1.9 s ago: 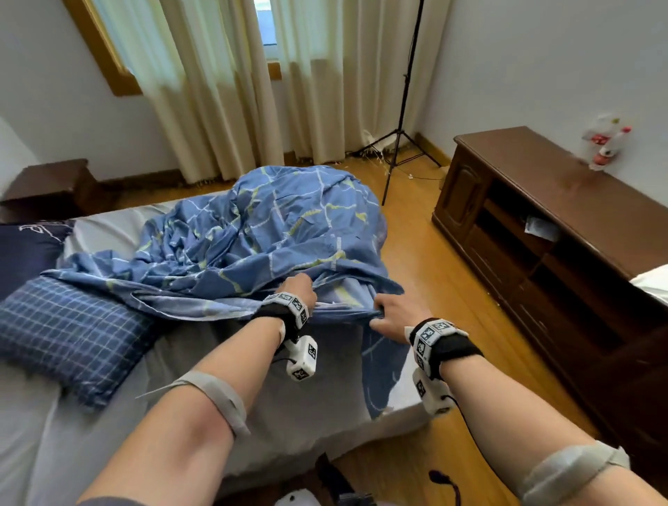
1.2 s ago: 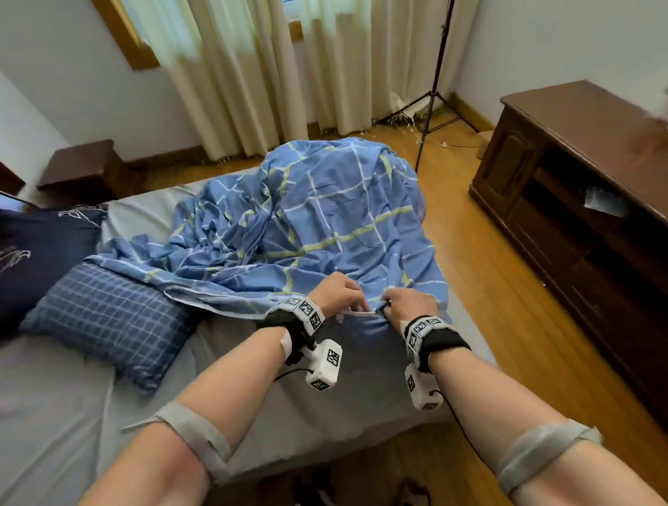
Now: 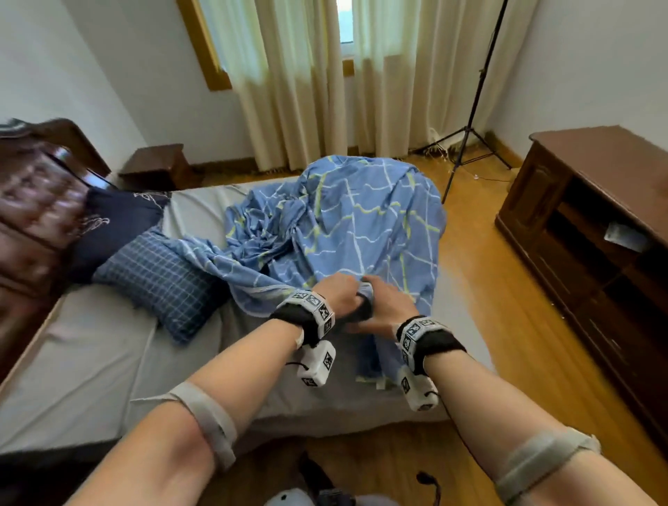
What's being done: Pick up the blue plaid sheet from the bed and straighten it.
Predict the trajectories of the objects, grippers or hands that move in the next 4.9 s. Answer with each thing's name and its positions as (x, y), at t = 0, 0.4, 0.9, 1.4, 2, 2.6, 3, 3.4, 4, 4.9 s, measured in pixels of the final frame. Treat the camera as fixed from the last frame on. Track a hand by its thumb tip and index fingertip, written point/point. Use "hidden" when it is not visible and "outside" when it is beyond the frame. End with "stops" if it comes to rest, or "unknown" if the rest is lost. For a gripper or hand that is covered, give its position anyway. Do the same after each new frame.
blue plaid sheet: (339, 235) (311, 233) (246, 230) (206, 233) (246, 233) (311, 229) (294, 228) (240, 224) (239, 241) (249, 253)
left hand: (356, 290)/(350, 289) (291, 307)/(286, 300) (251, 262)/(252, 250) (259, 278)/(256, 270) (316, 267)/(312, 249) (291, 282)/(301, 276) (314, 266)/(317, 267) (242, 274)/(248, 271) (261, 289)/(269, 286) (231, 331)/(228, 309)
right hand: (349, 323)/(361, 285) (368, 275)/(363, 267) (338, 275)/(340, 261) (296, 259)/(299, 253) (346, 263)/(348, 256) (397, 285)/(394, 279) (319, 302)/(320, 270) (292, 265)/(283, 253) (264, 323)/(288, 298) (253, 327)/(257, 306)

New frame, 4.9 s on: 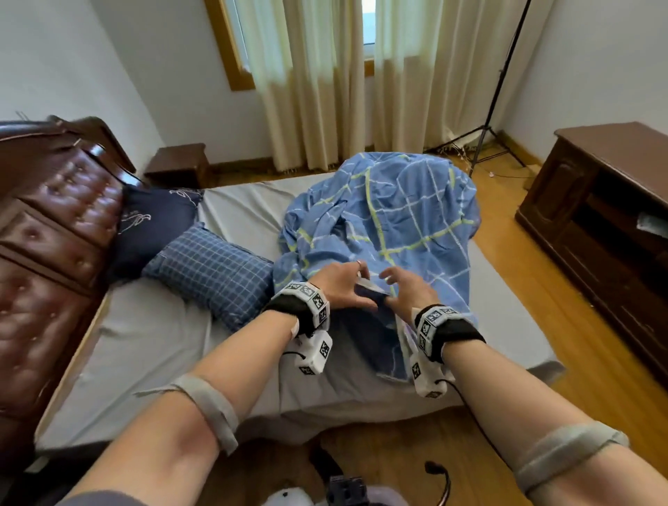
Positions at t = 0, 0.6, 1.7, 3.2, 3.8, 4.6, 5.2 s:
blue plaid sheet: (381, 230) (298, 220) (283, 229) (140, 249) (54, 257) (332, 264) (332, 264)
left hand: (375, 302)/(363, 282) (241, 271)/(251, 269) (160, 279)/(172, 274) outside outside (144, 316)/(165, 307) (330, 332)/(343, 319)
right hand: (386, 300)/(383, 281) (337, 281)/(333, 277) (290, 287)/(288, 281) (8, 322)/(43, 306) outside (184, 345)/(214, 330) (382, 385)/(409, 373)

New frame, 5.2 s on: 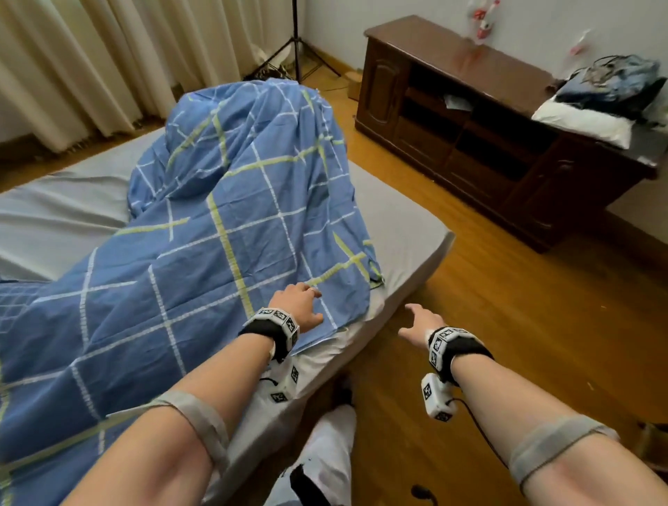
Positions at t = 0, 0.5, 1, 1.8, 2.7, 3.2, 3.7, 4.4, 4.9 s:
blue plaid sheet: (214, 230) (214, 230) (283, 208) (400, 141) (240, 221) stops
left hand: (321, 313)/(321, 292) (355, 267)/(348, 255) (385, 272)/(364, 253) (496, 183)/(488, 189) (551, 104)/(542, 109) (485, 44)/(469, 42) (400, 11)/(391, 16) outside outside
right hand: (397, 330)/(407, 304) (379, 266)/(384, 265) (376, 249)/(380, 252) (540, 146)/(543, 147) (576, 98)/(563, 103) (514, 28)/(503, 22) (413, 2)/outside outside outside

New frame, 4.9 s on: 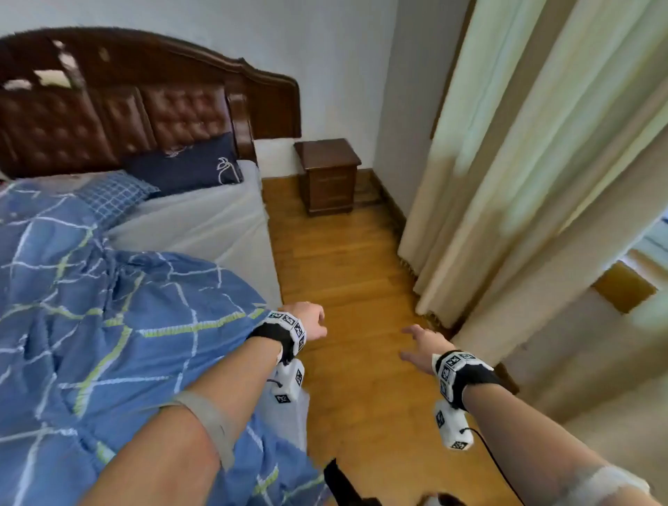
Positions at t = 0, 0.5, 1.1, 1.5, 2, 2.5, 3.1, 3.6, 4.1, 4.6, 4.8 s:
blue plaid sheet: (104, 344) (104, 344) (104, 344) (104, 344) (104, 344) (104, 344) (76, 324) (93, 266) (109, 241) (141, 236) (166, 235)
left hand: (328, 329)/(325, 317) (286, 276)/(275, 274) (245, 192)/(236, 198) (224, 181)/(215, 190) (178, 186)/(170, 196) (172, 240)/(154, 251) (172, 206)/(173, 210) (179, 149)/(155, 159) (176, 109)/(183, 105) (198, 114)/(175, 114) (200, 106)/(175, 106)
right hand: (398, 351)/(406, 328) (334, 253)/(321, 241) (274, 174)/(264, 172) (229, 167)/(219, 169) (186, 175)/(176, 180) (186, 234)/(176, 240) (146, 214)/(151, 217) (142, 136)/(154, 139) (183, 143)/(146, 136) (163, 95)/(167, 102) (187, 96)/(186, 103)

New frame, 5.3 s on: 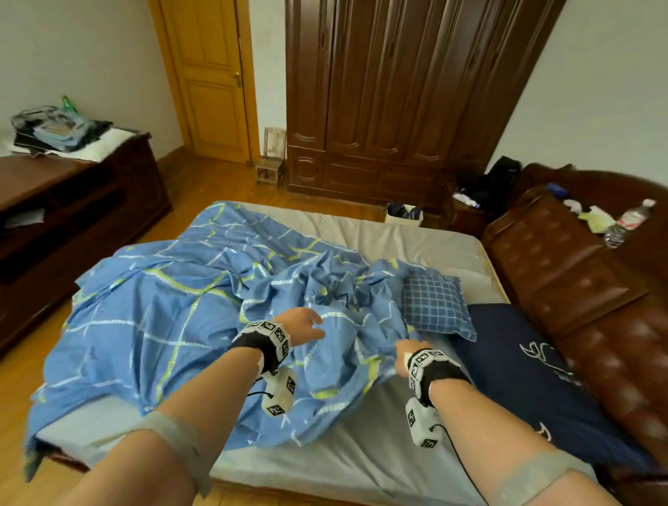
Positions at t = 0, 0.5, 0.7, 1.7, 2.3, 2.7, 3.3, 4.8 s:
blue plaid sheet: (240, 308) (242, 298) (242, 298) (273, 278) (304, 257) (357, 287) (393, 329) (343, 349)
left hand: (324, 333)/(320, 321) (298, 319)/(297, 307) (297, 307)/(296, 296) (318, 306)/(310, 294) (419, 306)/(407, 310) (536, 405)/(502, 391) (585, 410)/(573, 406) (567, 452)/(542, 442)
right hand: (396, 356)/(396, 350) (350, 331)/(356, 320) (341, 317)/(346, 306) (355, 294)/(358, 302) (456, 275)/(461, 292) (611, 391)/(613, 409) (623, 383)/(626, 406) (610, 469)/(610, 468)

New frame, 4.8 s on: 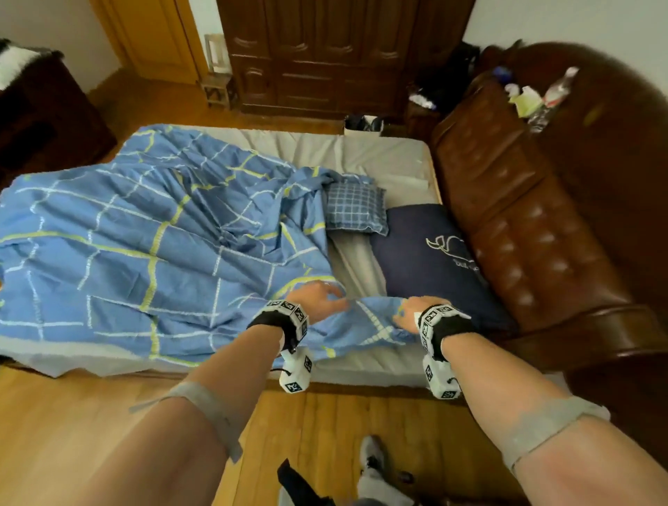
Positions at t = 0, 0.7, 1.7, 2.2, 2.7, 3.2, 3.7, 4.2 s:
blue plaid sheet: (183, 240) (197, 241) (203, 253) (256, 222) (216, 230) stops
left hand: (351, 302)/(344, 299) (297, 264)/(297, 262) (290, 261)/(284, 259) (356, 207)/(354, 199) (313, 208)/(308, 204) (152, 263)/(143, 257) outside outside
right hand: (399, 315)/(409, 316) (357, 284)/(365, 286) (313, 249)/(316, 253) (400, 193)/(402, 195) (333, 204)/(335, 198) (209, 240)/(206, 222) outside outside

